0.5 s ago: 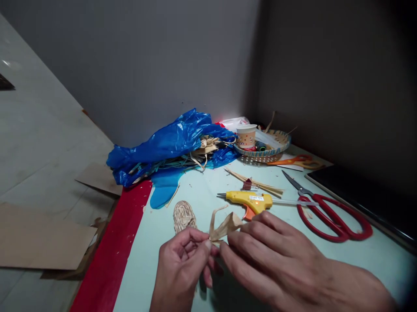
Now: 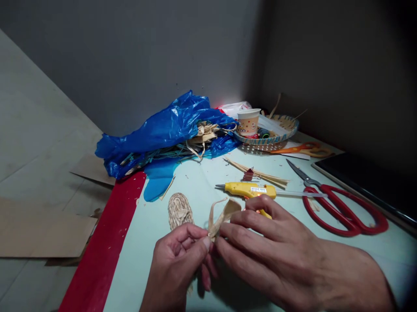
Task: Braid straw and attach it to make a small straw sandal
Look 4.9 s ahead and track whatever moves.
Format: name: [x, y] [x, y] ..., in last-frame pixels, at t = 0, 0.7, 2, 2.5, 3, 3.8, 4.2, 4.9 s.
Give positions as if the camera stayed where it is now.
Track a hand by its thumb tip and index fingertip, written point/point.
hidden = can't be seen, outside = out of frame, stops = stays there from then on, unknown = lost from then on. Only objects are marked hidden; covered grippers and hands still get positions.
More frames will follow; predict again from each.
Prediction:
small woven straw sandal: [180, 214] [180, 214] [180, 214] [180, 214] [180, 214] [180, 214] [193, 225] [180, 202]
braided straw strand: [211, 237] [215, 244] [213, 252] [220, 258] [216, 257] [219, 236] [225, 225] [214, 205]
left hand: [215, 233]/[211, 246] [223, 245]/[217, 252] [214, 248]/[217, 245] unknown
right hand: [238, 260]/[218, 254] [227, 244]/[218, 247] [236, 242]/[237, 249] [237, 255]/[236, 263] [238, 244]/[237, 257] [271, 197]/[255, 213] [273, 189]/[247, 191] [249, 194]/[242, 202]

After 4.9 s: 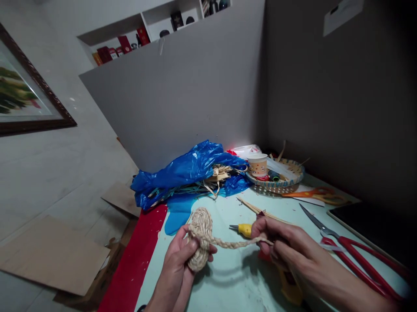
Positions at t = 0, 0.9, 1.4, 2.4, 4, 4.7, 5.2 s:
small woven straw sandal: [199, 238] [204, 254] [218, 262] [232, 268] [230, 275] [231, 272] [233, 289]
braided straw strand: [228, 245] [224, 279] [223, 256] [233, 268] [238, 286] [244, 285] [235, 297]
left hand: [204, 234]/[201, 227] [214, 245]/[209, 237] [224, 255]/[218, 236] [247, 276]/[224, 240] [221, 264]/[220, 256] [221, 264]/[227, 252] [235, 276]/[228, 267]
right hand: [257, 238]/[253, 245] [252, 276]/[254, 276] [251, 265]/[242, 278] [251, 265]/[245, 265] [251, 268]/[243, 267] [252, 262]/[250, 265] [245, 278]/[239, 275]

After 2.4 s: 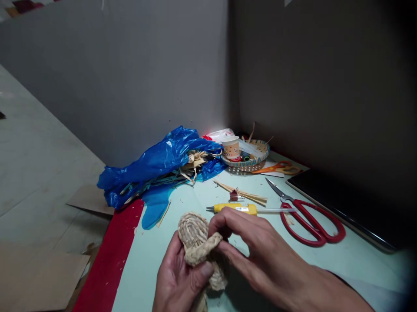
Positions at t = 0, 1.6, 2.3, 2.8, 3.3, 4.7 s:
small woven straw sandal: [202, 250] [203, 256] [205, 253] [206, 268] [207, 274] [203, 274]
braided straw strand: [203, 249] [211, 262] [217, 260] [210, 272] [199, 274] [198, 282]
left hand: [215, 254]/[198, 224] [196, 246]/[195, 239] [197, 246]/[201, 234] [209, 254]/[203, 247] [207, 252]/[198, 248] [204, 250]/[194, 250]
right hand: [220, 242]/[214, 244] [223, 244]/[215, 245] [224, 238]/[221, 241] [219, 253]/[213, 252] [217, 251]/[209, 250] [210, 253]/[208, 262]

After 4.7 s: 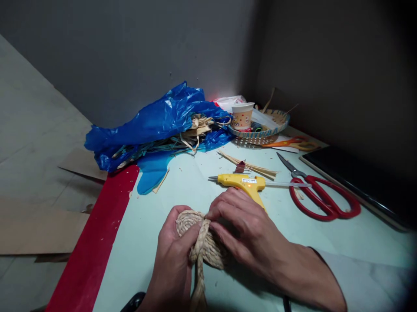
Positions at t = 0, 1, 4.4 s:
red-handled scissors: [315, 189] [315, 189] [272, 233]
braided straw strand: [199, 245] [216, 235] [193, 210]
left hand: [207, 216]/[195, 216] [218, 228]/[210, 203] [195, 212]/[195, 218]
right hand: [213, 220]/[210, 227] [223, 219]/[217, 219] [258, 256]/[252, 246]

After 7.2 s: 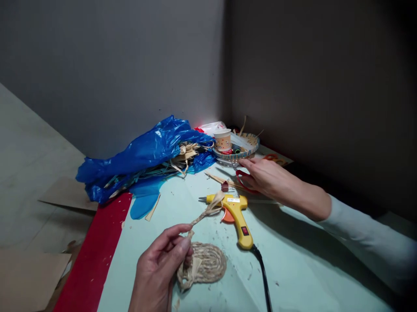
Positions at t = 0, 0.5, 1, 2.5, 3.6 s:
small woven straw sandal: [203, 263] [203, 263] [203, 263] [200, 275] [198, 286]
braided straw strand: [186, 264] [184, 274] [187, 257] [205, 272] [189, 273]
left hand: [192, 233]/[188, 225] [193, 233]/[190, 217] [181, 241]/[185, 226] [202, 252]/[203, 252] [195, 244]/[189, 238]
right hand: [244, 174]/[244, 176] [198, 245]/[192, 241] [202, 239]/[197, 238] [205, 250]/[204, 255] [200, 271]/[196, 275]

